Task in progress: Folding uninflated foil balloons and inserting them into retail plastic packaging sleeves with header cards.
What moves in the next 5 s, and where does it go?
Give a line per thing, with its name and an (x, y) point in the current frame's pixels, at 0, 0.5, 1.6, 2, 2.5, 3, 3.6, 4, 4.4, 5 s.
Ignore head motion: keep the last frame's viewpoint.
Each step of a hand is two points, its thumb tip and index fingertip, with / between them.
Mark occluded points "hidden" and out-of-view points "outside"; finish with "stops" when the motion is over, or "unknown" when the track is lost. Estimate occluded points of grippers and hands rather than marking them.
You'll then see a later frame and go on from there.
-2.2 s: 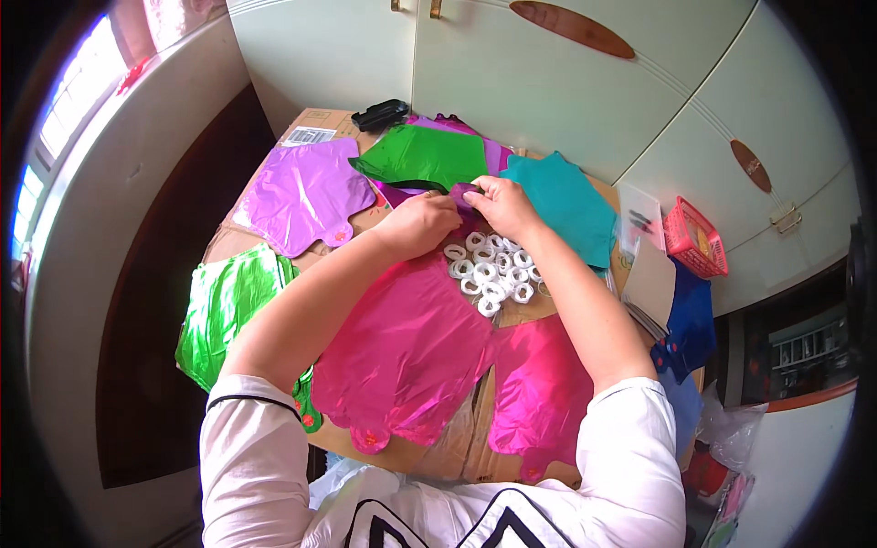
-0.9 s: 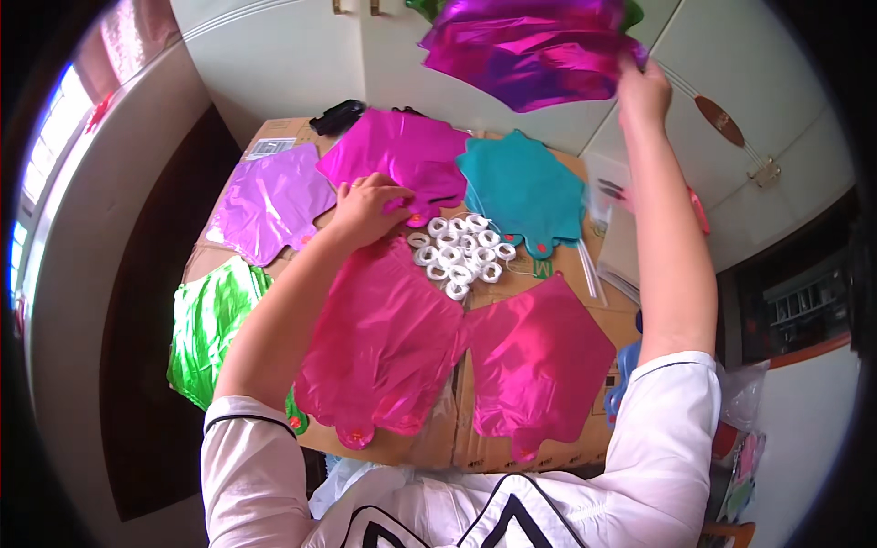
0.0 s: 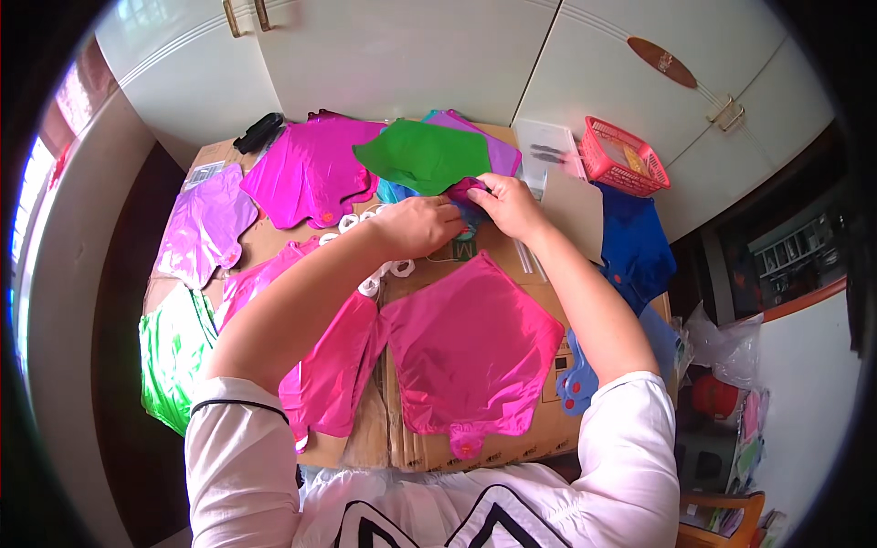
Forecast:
stack of multicolored foil balloons: (430, 156) (435, 156) (445, 135) (681, 128) (625, 211) (622, 217) (628, 223) (768, 266) (633, 324) (630, 333)
left hand: (440, 238)/(457, 224) (443, 230)/(459, 218) (445, 212)/(459, 198) (436, 216)/(448, 201) (595, 272)/(604, 271) (610, 268)/(607, 266) (608, 278)/(613, 268) (615, 283)/(625, 274) (551, 389)/(578, 383) (583, 377)/(587, 373)
right hand: (470, 190)/(468, 184) (470, 190)/(468, 182) (494, 132)/(496, 132) (732, 136)/(733, 136) (641, 256)/(641, 251) (643, 268)/(642, 259) (642, 249)/(648, 251) (760, 275)/(763, 273) (617, 378)/(622, 375) (606, 379)/(613, 373)

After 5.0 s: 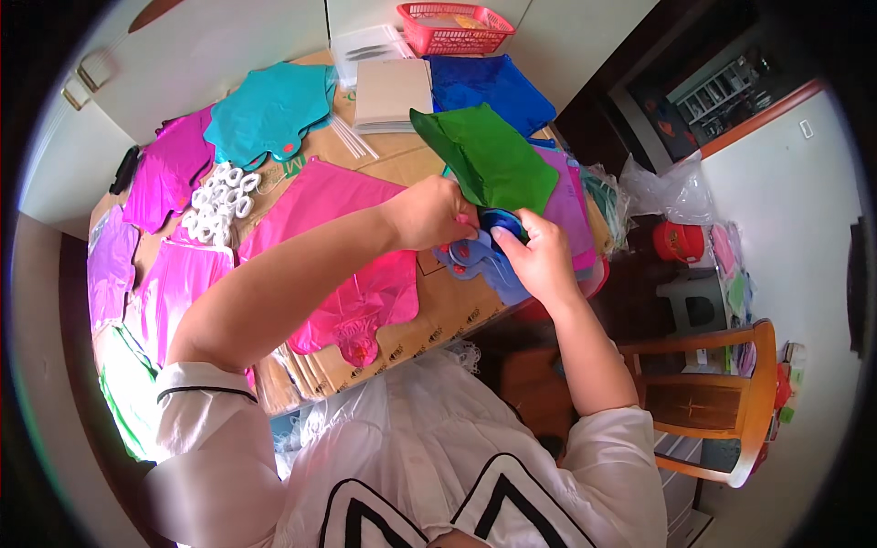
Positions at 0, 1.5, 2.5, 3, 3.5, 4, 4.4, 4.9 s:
stack of multicolored foil balloons: (500, 171) (322, 245) (299, 358) (319, 335) (329, 326) (338, 327) (350, 323) (357, 346)
left hand: (467, 236)/(473, 231) (376, 433)/(379, 426) (331, 436)/(375, 385) (385, 404)/(401, 380) (389, 410)/(405, 383) (361, 407)/(399, 386) (386, 397)/(403, 395) (383, 424)/(402, 414)
right hand: (495, 229)/(503, 221) (380, 304)/(356, 301) (399, 448)/(383, 407) (381, 430)/(379, 376) (412, 388)/(390, 370) (382, 430)/(379, 395) (450, 391)/(456, 384) (412, 368)/(406, 350)

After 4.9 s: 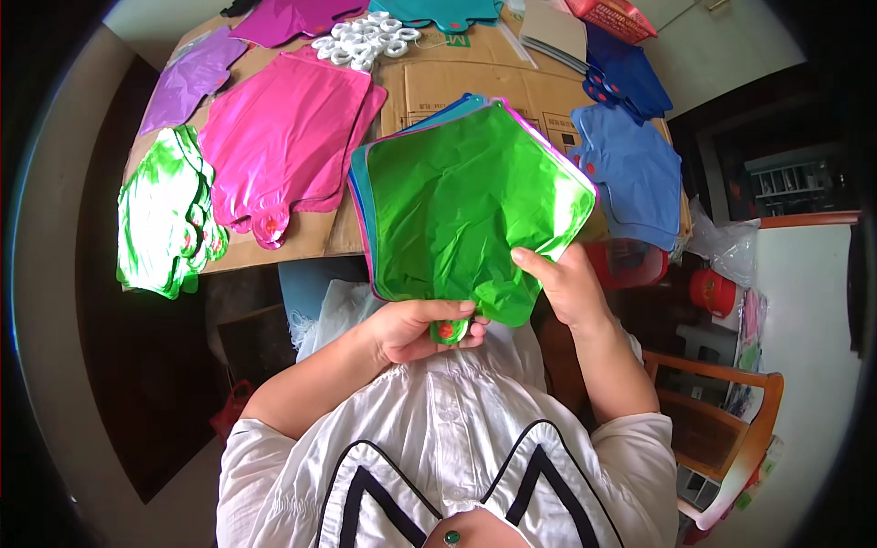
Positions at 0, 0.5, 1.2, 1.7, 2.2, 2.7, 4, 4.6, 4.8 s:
stack of multicolored foil balloons: (469, 212) (462, 205) (457, 198) (439, 187) (455, 187) (459, 186) (473, 183) stops
left hand: (464, 304)/(482, 303) (461, 305)/(472, 301) (466, 294)/(472, 304) (480, 276)/(488, 284) (475, 274)/(482, 277) (471, 283)/(481, 277) (474, 266)/(484, 277) (493, 251)/(495, 259) (495, 249)/(491, 260)
right hand: (518, 253)/(515, 236) (519, 231)/(510, 219) (534, 190)/(523, 176) (413, 80)/(451, 81) (448, 77)/(456, 88) (459, 95)/(450, 89) (481, 91)/(460, 86) (468, 86)/(450, 84) (466, 81)/(451, 78)

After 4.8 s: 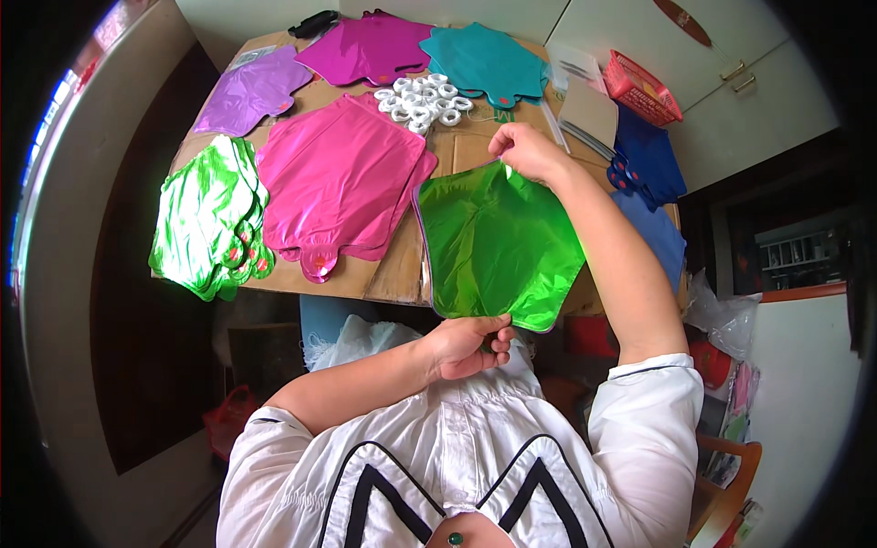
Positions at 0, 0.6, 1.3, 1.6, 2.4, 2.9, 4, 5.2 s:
stack of multicolored foil balloons: (496, 247) (506, 266) (518, 256) (516, 256) (513, 257) (521, 251) (521, 252) (526, 234)
left hand: (508, 314)/(504, 323) (513, 318)/(508, 329) (508, 314)/(501, 327) (507, 315)/(503, 326) (466, 274)/(485, 210) (478, 296)/(494, 206) (486, 295)/(498, 205) (477, 281)/(496, 183)
right hand: (506, 155)/(493, 150) (453, 207)/(434, 212) (510, 243)/(505, 235) (506, 243)/(501, 237) (512, 238)/(505, 233) (557, 312)/(560, 334) (534, 315)/(527, 314) (575, 217)/(572, 219)

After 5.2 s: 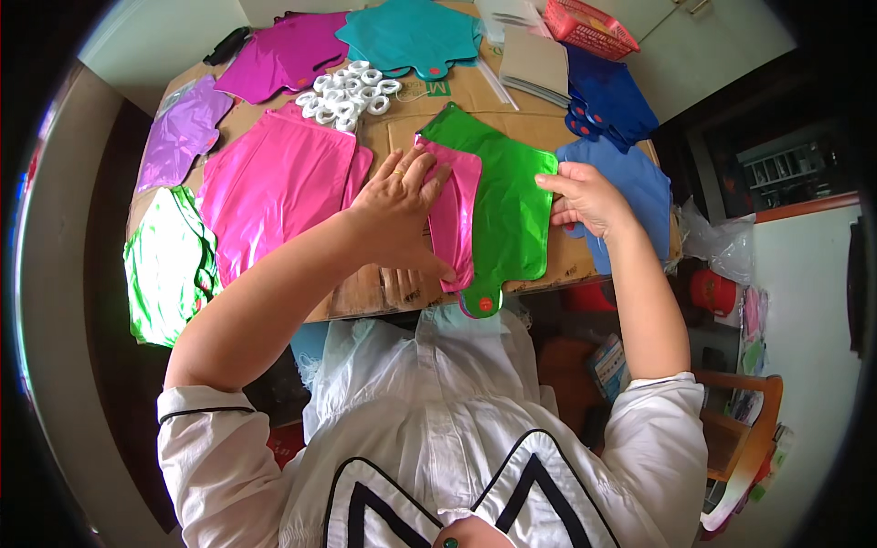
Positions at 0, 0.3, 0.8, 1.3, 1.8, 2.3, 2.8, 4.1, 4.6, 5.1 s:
stack of multicolored foil balloons: (488, 208) (483, 206) (462, 199) (461, 199) (465, 210) (456, 206) (465, 208) (473, 241) (470, 244) (475, 249)
left hand: (445, 271)/(443, 162) (446, 279)/(441, 162) (448, 273)/(436, 153) (445, 277)/(458, 171) (445, 278)/(453, 177) (445, 277)/(452, 185) (448, 276)/(456, 184) (452, 277)/(464, 259) (447, 280)/(458, 264) (464, 277)/(467, 275)
right hand: (539, 179)/(537, 181) (538, 163)/(548, 169) (449, 211)/(454, 195) (452, 202)/(454, 190) (488, 181)/(477, 162) (452, 257)/(465, 184) (485, 171)/(487, 171) (494, 280)/(476, 276) (490, 281)/(475, 283) (503, 274)/(490, 270)

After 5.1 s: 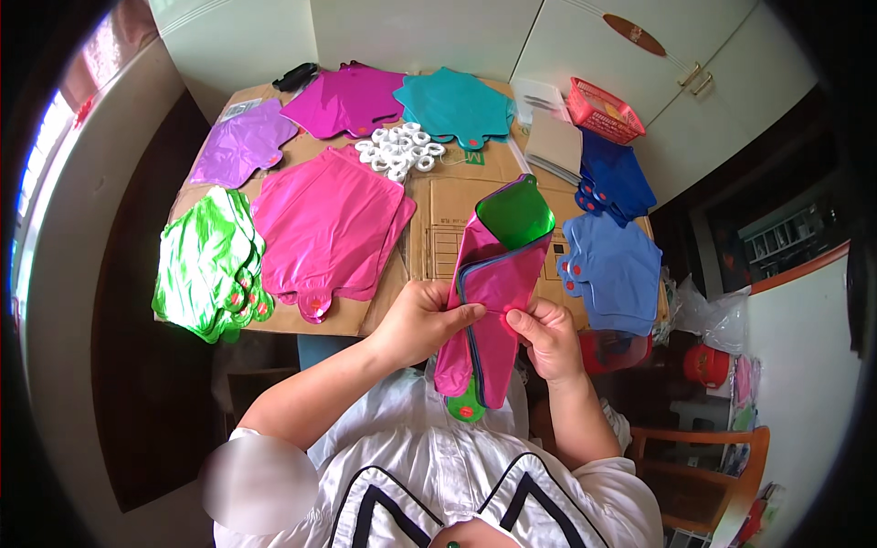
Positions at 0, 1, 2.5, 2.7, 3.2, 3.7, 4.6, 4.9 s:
stack of multicolored foil balloons: (493, 290) (488, 320) (491, 329) (491, 328) (494, 328) (496, 307) (501, 381) (493, 355)
left hand: (482, 310)/(484, 311) (478, 340)/(469, 340) (489, 341)/(480, 342) (485, 339)/(473, 342) (487, 340)/(476, 341) (483, 319)/(487, 324) (462, 329)/(490, 331) (479, 303)/(494, 289)
right hand: (513, 313)/(503, 309) (518, 311)/(518, 302) (514, 326)/(513, 316) (520, 327)/(507, 315) (520, 318)/(527, 312) (507, 329)/(496, 324) (528, 336)/(524, 340) (539, 319)/(522, 320)

